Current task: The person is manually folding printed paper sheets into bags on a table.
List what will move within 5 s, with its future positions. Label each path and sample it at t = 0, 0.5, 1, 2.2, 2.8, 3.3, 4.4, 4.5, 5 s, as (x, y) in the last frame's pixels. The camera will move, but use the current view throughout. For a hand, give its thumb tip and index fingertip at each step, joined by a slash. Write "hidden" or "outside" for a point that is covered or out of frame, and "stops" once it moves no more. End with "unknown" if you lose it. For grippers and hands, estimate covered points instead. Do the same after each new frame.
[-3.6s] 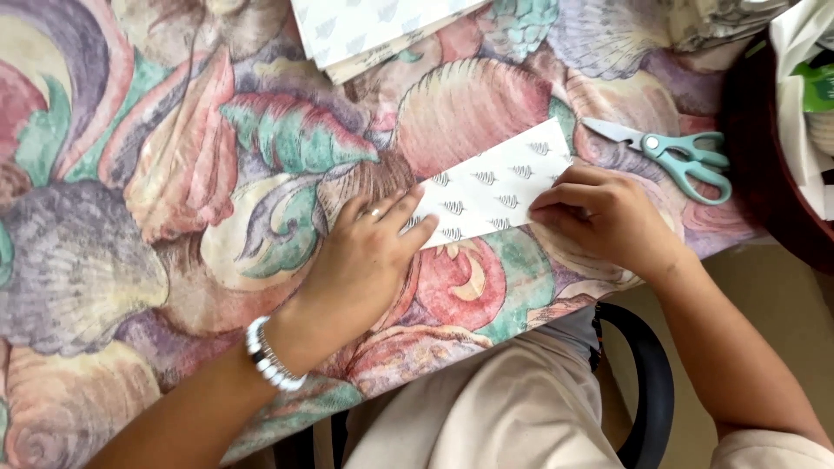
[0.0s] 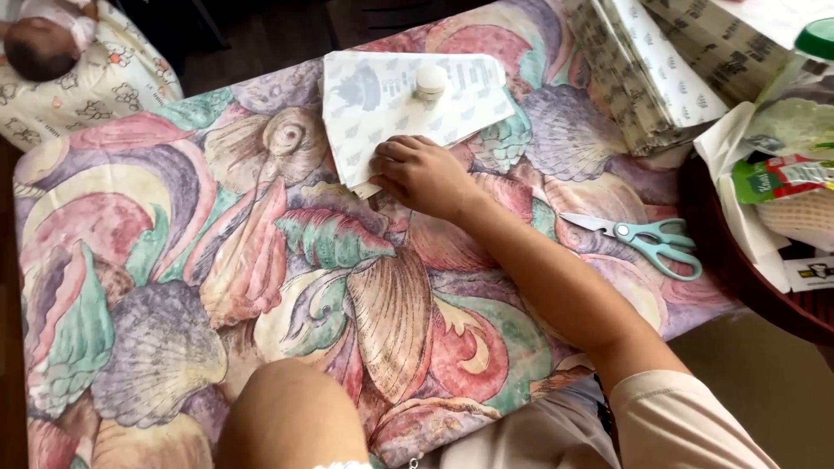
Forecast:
bunch of white printed paper sheets: (407, 107) (407, 107) (421, 88) (401, 92) (407, 93) (398, 99) (356, 142) (337, 148) (273, 205)
small white jar: (429, 85) (429, 85) (429, 85) (429, 85) (429, 85) (429, 85) (410, 99) (408, 100) (403, 126)
right hand: (375, 180)/(379, 169) (386, 165)/(370, 155) (395, 134)/(394, 111) (384, 130)/(386, 130) (393, 130)/(394, 125) (386, 158)/(387, 148) (409, 111)/(399, 93) (413, 109)/(402, 74) (414, 159)/(419, 94)

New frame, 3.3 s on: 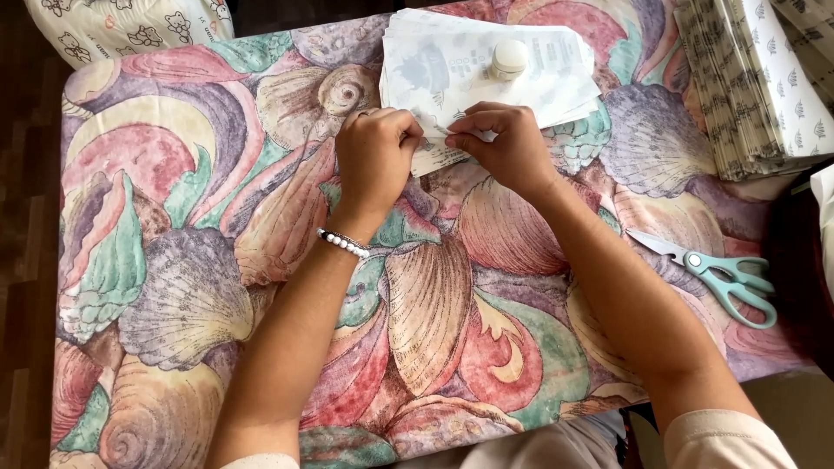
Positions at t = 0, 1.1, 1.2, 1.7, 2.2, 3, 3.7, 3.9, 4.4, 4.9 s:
bunch of white printed paper sheets: (480, 76) (424, 119) (404, 123) (336, 186) (380, 222) (451, 161) (460, 164) (454, 167) stops
small white jar: (508, 60) (487, 76) (485, 75) (476, 98) stops
left hand: (421, 136)/(418, 140) (357, 100)/(359, 94) (342, 105)/(343, 96) (253, 174)/(241, 134) (284, 200)/(284, 161) (369, 160)/(362, 117) (373, 161)/(382, 141) (366, 159)/(373, 136) (354, 156)/(356, 162) (354, 157)/(355, 162)
right hand: (446, 139)/(448, 128) (478, 89)/(470, 68) (483, 88)/(478, 47) (479, 145)/(498, 73) (470, 230)/(495, 117) (543, 181)/(620, 111) (542, 181)/(615, 111) (544, 183)/(599, 114) (536, 186)/(602, 115) (537, 192)/(607, 120)

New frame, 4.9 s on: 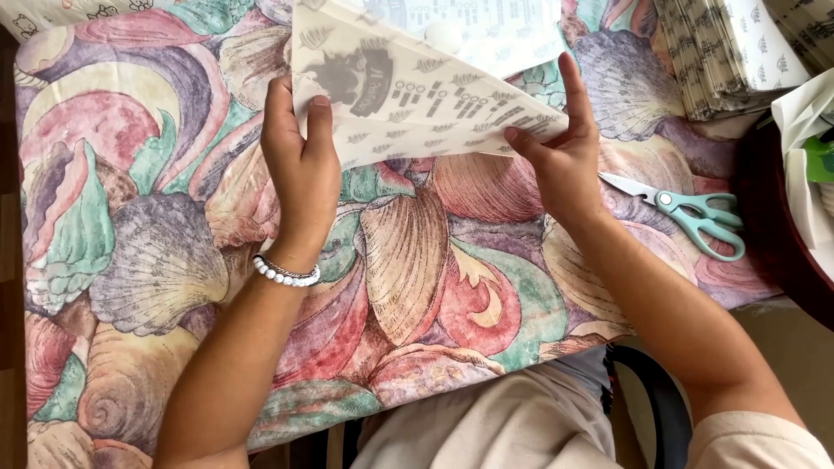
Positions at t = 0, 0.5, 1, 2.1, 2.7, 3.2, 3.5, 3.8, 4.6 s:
bunch of white printed paper sheets: (410, 94) (409, 95) (416, 97) (412, 100) (425, 178) (455, 250) stops
left hand: (316, 98)/(317, 103) (317, 95)/(321, 82) (328, 99)/(324, 104) (330, 106)/(330, 93) (343, 184)/(342, 157) (359, 187)/(367, 170) (376, 191)/(385, 181) (375, 194)/(379, 189) (369, 194)/(374, 204)
right hand: (507, 138)/(571, 58) (510, 140)/(561, 66) (511, 139)/(556, 69) (477, 74)/(481, 54) (486, 97)/(473, 105) (458, 183)/(458, 182) (458, 183)/(458, 182) (459, 181)/(460, 186) (474, 185)/(465, 186)

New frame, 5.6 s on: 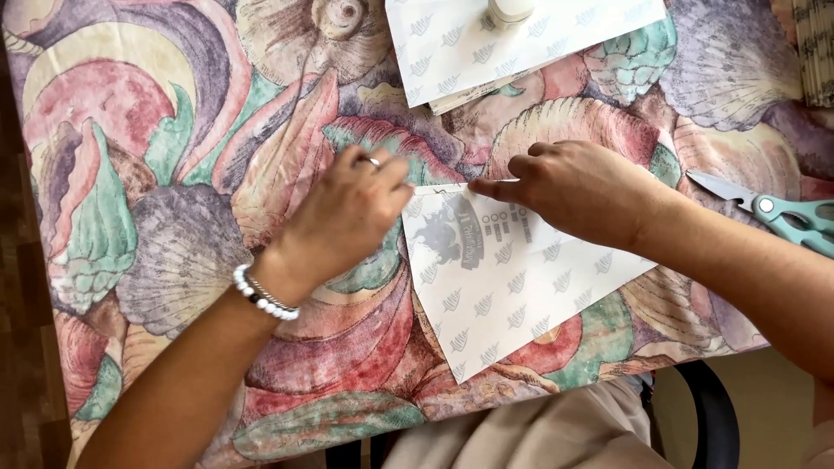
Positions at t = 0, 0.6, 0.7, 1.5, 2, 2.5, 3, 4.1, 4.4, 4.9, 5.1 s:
bunch of white printed paper sheets: (513, 258) (525, 261) (527, 258) (528, 259) (526, 259) (528, 259) (528, 257) (528, 260) (530, 259) (529, 256) (527, 251)
left hand: (398, 194)/(406, 199) (445, 215)/(471, 188) (447, 220)/(471, 191) (459, 228)/(489, 180) (455, 228)/(494, 180) (455, 229)/(491, 183) (458, 231)/(491, 183) (469, 220)/(495, 182) (467, 224)/(502, 182) (477, 224)/(493, 190) (486, 216)/(494, 189)
right hand: (540, 188)/(489, 192) (537, 187)/(496, 192) (543, 187)/(511, 192) (607, 193)/(581, 187) (604, 194)/(569, 187) (604, 190)/(590, 187) (626, 184)/(580, 175) (623, 181)/(549, 166) (613, 194)/(559, 186) (611, 193)/(573, 185) (611, 189)/(582, 186)

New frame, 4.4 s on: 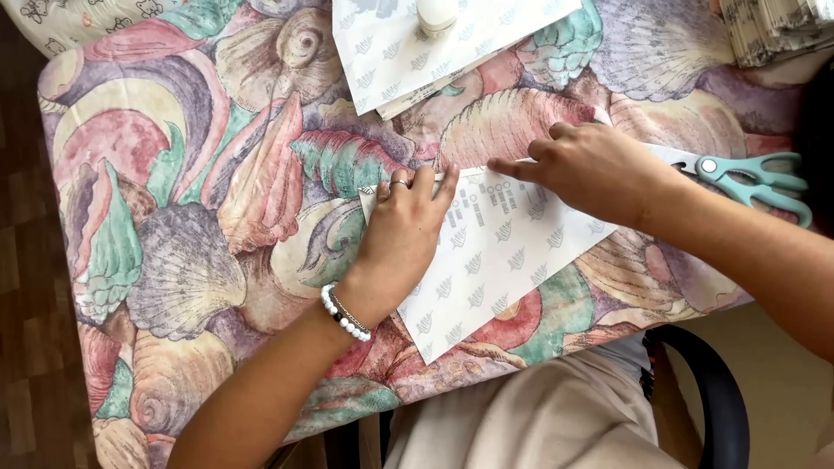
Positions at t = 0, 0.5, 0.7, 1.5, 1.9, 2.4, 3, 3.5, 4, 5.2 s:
left hand: (425, 213)/(449, 170) (434, 212)/(445, 179) (442, 204)/(447, 179) (453, 211)/(479, 167) (465, 208)/(502, 157) (466, 206)/(503, 159) (420, 217)/(441, 176) (432, 220)/(437, 171) (435, 215)/(440, 172) (481, 205)/(497, 158)
right hand: (553, 170)/(503, 168) (553, 170)/(518, 167) (554, 166)/(527, 167) (562, 166)/(561, 170) (568, 168)/(539, 158) (604, 151)/(585, 149) (524, 191)/(504, 162) (523, 185)/(513, 156) (590, 159)/(589, 158) (582, 166)/(566, 157)

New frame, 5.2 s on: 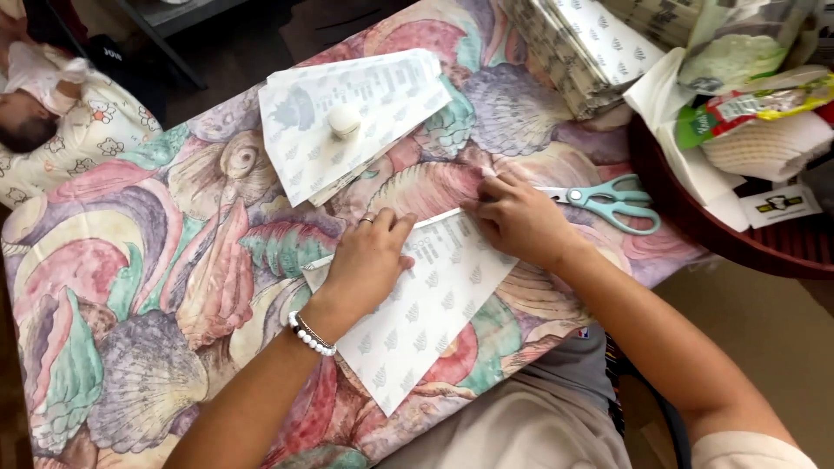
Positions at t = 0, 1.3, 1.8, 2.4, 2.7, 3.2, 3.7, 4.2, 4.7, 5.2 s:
bunch of white printed paper sheets: (414, 287) (394, 236) (371, 294) (438, 254) (423, 263) (428, 238) (438, 255) (440, 273) stops
left hand: (407, 263)/(411, 223) (342, 266)/(358, 258) (352, 360)/(372, 291) (342, 270)/(335, 250) (340, 266)/(335, 256) (334, 269)/(338, 266) (352, 297)/(356, 292) (374, 333)/(378, 331) (375, 334)/(383, 327) (373, 341)/(379, 336)
right hand: (478, 217)/(465, 211) (452, 257)/(474, 174) (451, 250)/(440, 198) (413, 234)/(388, 232) (402, 236)/(376, 230) (395, 296)/(392, 292) (409, 340)/(406, 329) (421, 351)/(411, 341) (422, 311)/(423, 309) (442, 302)/(445, 304)

